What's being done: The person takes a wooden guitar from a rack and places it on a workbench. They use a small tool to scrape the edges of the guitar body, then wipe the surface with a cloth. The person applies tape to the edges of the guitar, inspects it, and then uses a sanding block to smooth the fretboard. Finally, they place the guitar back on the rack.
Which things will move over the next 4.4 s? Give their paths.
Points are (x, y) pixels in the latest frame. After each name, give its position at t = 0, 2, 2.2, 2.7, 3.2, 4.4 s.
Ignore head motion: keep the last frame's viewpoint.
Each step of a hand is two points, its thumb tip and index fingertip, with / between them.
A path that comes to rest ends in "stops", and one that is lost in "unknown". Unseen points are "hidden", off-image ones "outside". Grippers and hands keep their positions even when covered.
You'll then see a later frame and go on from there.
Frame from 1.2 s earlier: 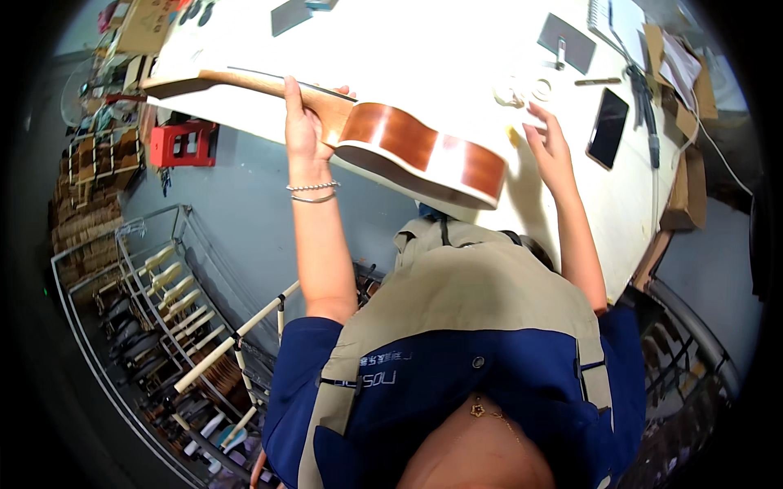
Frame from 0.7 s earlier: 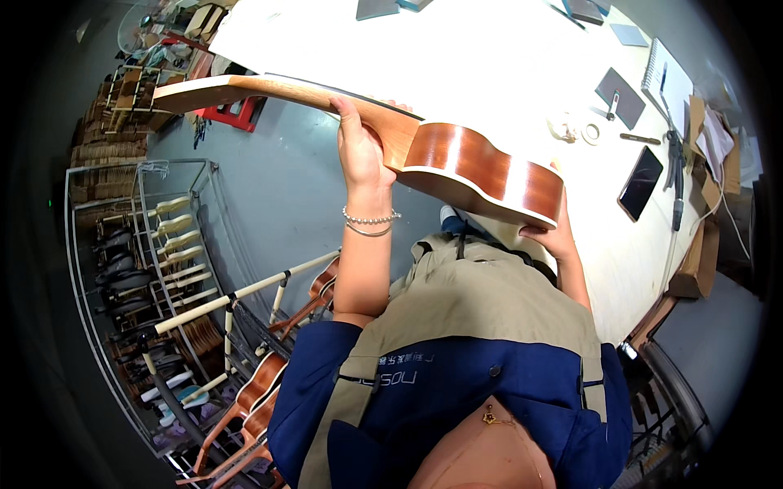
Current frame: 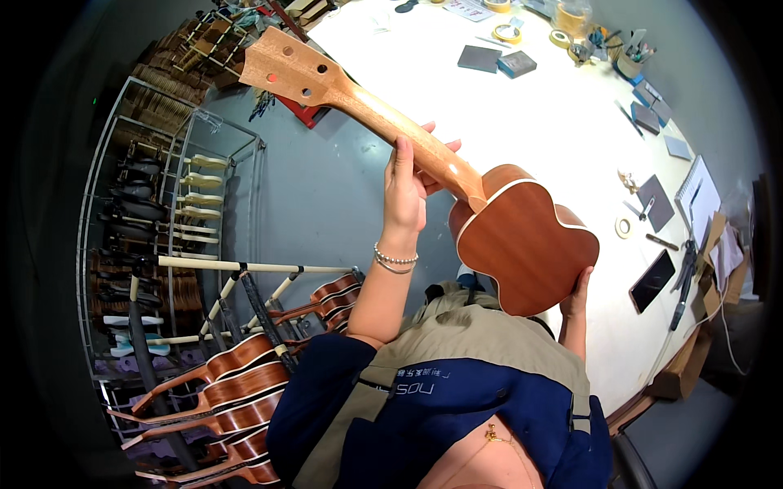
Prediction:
wooden ukulele with taped fretboard: (504, 220) (316, 282) (284, 284) (195, 312) (214, 306) (213, 305)
wooden ukulele with taped fretboard: (232, 361) (232, 361) (232, 361) (232, 361) (232, 361) (403, 260)
left hand: (394, 136)/(433, 131) (238, 268)/(221, 258) (209, 286)/(179, 297) (139, 322)/(132, 332) (158, 314)/(157, 331) (283, 267)/(295, 254)
right hand: (591, 269)/(570, 247) (467, 229)/(447, 255) (443, 228)/(428, 255) (435, 222)/(424, 245) (437, 224)/(428, 243) (511, 242)/(488, 236)

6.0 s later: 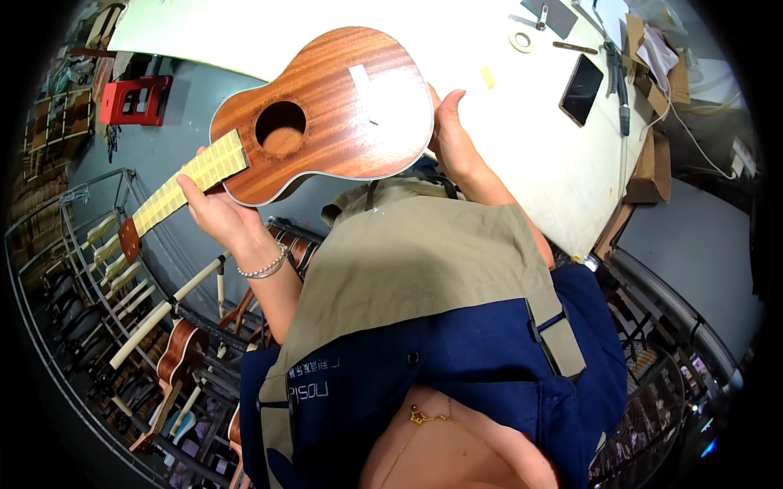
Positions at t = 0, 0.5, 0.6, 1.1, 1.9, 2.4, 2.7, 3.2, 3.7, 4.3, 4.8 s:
wooden ukulele with taped fretboard: (284, 126) (277, 132) (279, 134) (295, 141) (296, 137) (299, 135) (303, 128) (359, 110) (420, 90) (461, 61) (461, 61)
small roll of masking tape: (521, 40) (521, 40) (521, 40) (521, 40) (521, 40) (521, 40) (521, 40) (521, 40) (521, 45) (487, 68) (504, 114)
left hand: (178, 179)/(197, 155) (180, 185)/(189, 158) (182, 185)/(188, 158) (209, 187)/(196, 151) (194, 186)/(192, 160) (208, 173)/(222, 158) (211, 169)/(233, 145) (264, 106)/(268, 103) (349, 48)/(369, 51) (453, 81)/(444, 57) (452, 131)/(443, 129)
right hand: (468, 87)/(406, 78) (484, 87)/(424, 82) (486, 88)/(427, 84) (472, 100)/(434, 92) (419, 133)/(447, 70) (421, 141)/(459, 62) (422, 148)/(456, 67) (433, 161)/(433, 108) (516, 55)/(521, 51) (494, 96)/(492, 81) (481, 120)/(484, 115)

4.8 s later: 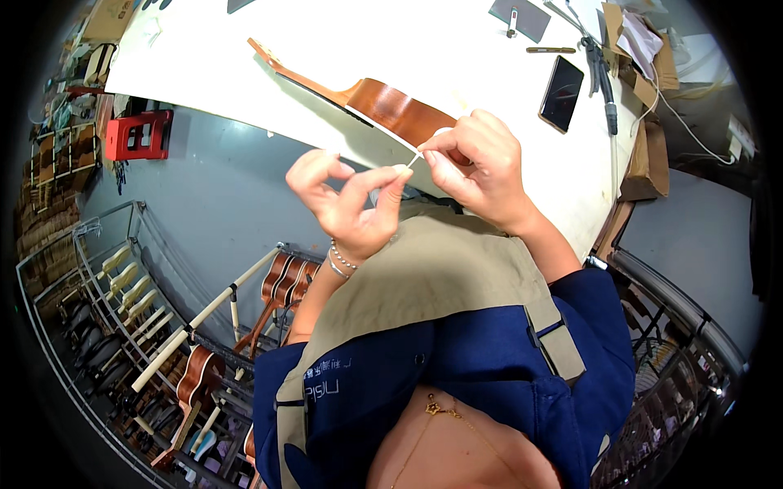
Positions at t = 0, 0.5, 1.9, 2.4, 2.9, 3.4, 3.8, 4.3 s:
wooden ukulele with taped fretboard: (385, 110) (385, 110) (311, 178) (303, 199) (285, 207) (318, 201) (381, 203) (429, 206)
small roll of masking tape: (455, 147) (486, 62) (475, 66) stops
short strip of masking tape: (414, 160) (387, 126) hidden hidden hidden hidden hidden hidden
left hand: (407, 171)/(396, 172) (383, 132)/(376, 134) (250, 168)/(260, 165) (271, 189)/(281, 176) (291, 179)/(306, 159) (289, 182)/(308, 160) (348, 244)/(343, 155) (394, 231)/(419, 167)
right hand: (436, 154)/(437, 150) (483, 59)/(501, 28) (462, 123)/(430, 123) (386, 191)/(380, 122) (359, 226)/(342, 167) (363, 236)/(359, 150) (413, 232)/(428, 156) (474, 77)/(478, 69)

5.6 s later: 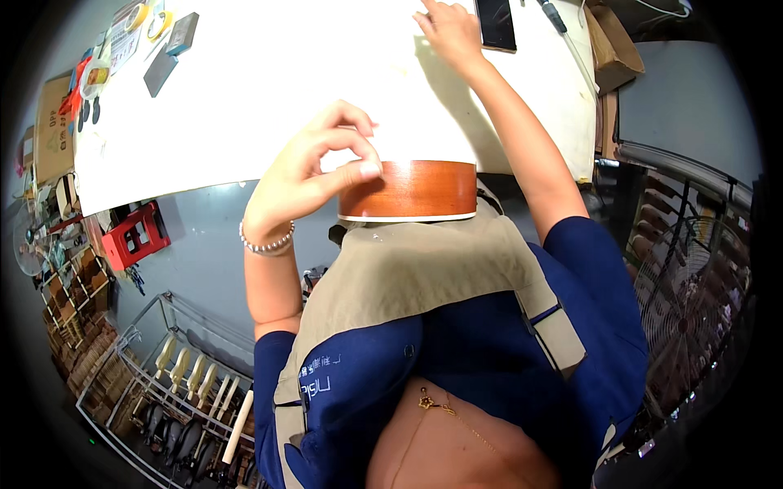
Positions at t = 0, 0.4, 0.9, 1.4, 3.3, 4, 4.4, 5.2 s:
wooden ukulele with taped fretboard: (407, 191) (407, 191) (397, 191) (340, 208) (276, 172) (251, 197) (255, 199) (296, 204)
short strip of masking tape: (378, 165) (400, 170) (400, 171) (346, 178) hidden hidden hidden hidden
left hand: (378, 160)/(369, 160) (400, 164)/(391, 155) (308, 113)/(295, 98) (292, 206)/(306, 185) (177, 265)/(164, 236) (200, 278)/(200, 259) (201, 281)/(202, 262) (219, 321)/(192, 294)
right hand: (417, 21)/outside (400, 60)/(420, 14) (424, 229)/(434, 127) (383, 247)/(365, 142) (378, 128)/(366, 111) (384, 103)/(344, 112) (394, 100)/(350, 112) (406, 138)/(389, 104)

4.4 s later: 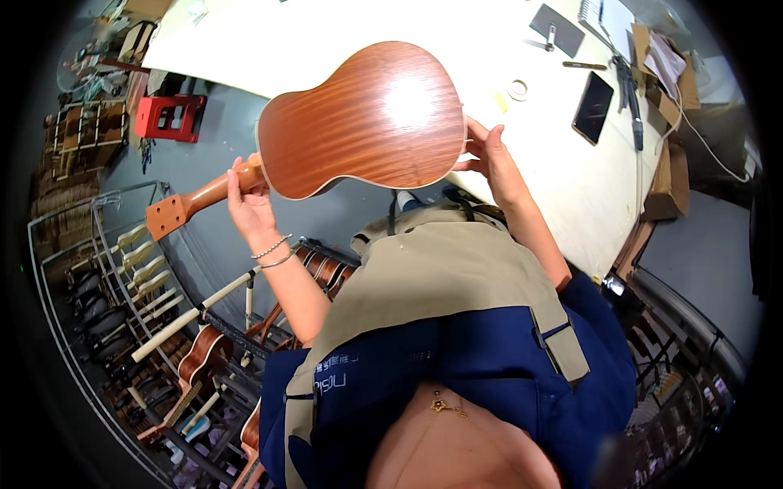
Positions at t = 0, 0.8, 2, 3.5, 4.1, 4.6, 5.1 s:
wooden ukulele with taped fretboard: (330, 132) (368, 156) (335, 175) (303, 218) (254, 259) (233, 183) (326, 73)
short strip of masking tape: hidden hidden (373, 195) (344, 218) hidden hidden hidden
left hand: (227, 175)/(236, 161) (235, 210)/(224, 172) (185, 217)/(201, 182) (191, 300)/(191, 278) (193, 243)/(190, 247) (332, 142)/(340, 125) (401, 95)/(393, 56)
right hand: (501, 121)/(451, 113) (478, 162)/(478, 128) (469, 141)/(445, 179) (428, 126)/(431, 171) (428, 119)/(429, 162) (449, 90)/(400, 135) (488, 187)/(467, 142)

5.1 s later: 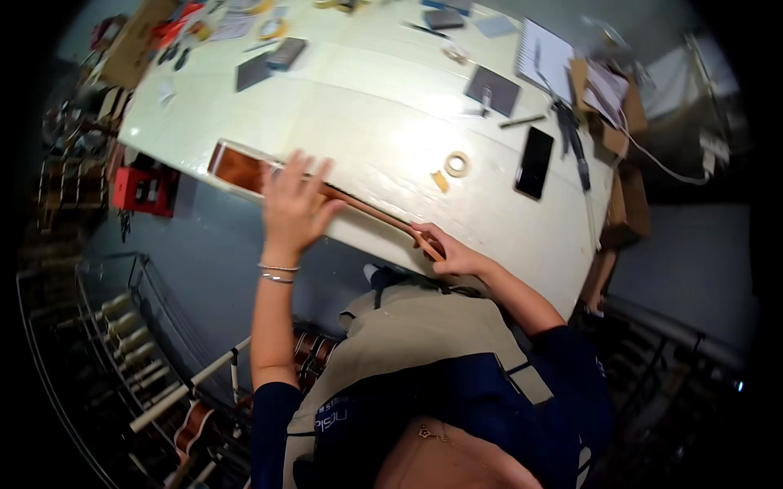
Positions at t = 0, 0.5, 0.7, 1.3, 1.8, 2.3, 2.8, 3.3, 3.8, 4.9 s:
wooden ukulele with taped fretboard: (275, 178) (313, 179) (309, 174) (317, 172) (321, 172) (322, 173) (321, 174) stops
small metal scraper blade: (486, 100) (488, 98) (491, 91) (436, 214) (431, 215) (428, 216) (426, 216) (468, 166) (486, 69) hidden
small crumpled white cloth: (455, 54) (455, 54) (455, 54) (455, 54) (455, 54) (455, 54) (455, 54) (455, 54) (455, 54) (407, 202)
left hand: (342, 199)/(331, 162) (317, 160)/(315, 158) (320, 156)/(316, 156) (327, 145)/(320, 145) (328, 145)/(321, 145) (328, 146)/(321, 147) (327, 146)/(320, 148) (317, 157)/(313, 158) stops
right hand: (434, 269)/(413, 227) (485, 100)/(495, 111) (481, 93)/(499, 95) (426, 217)/(424, 213) (423, 218)/(424, 214) (423, 221)/(425, 215) (423, 222)/(425, 216) (473, 168)/(471, 162) (476, 68)/(481, 62) (404, 224)/(420, 212)

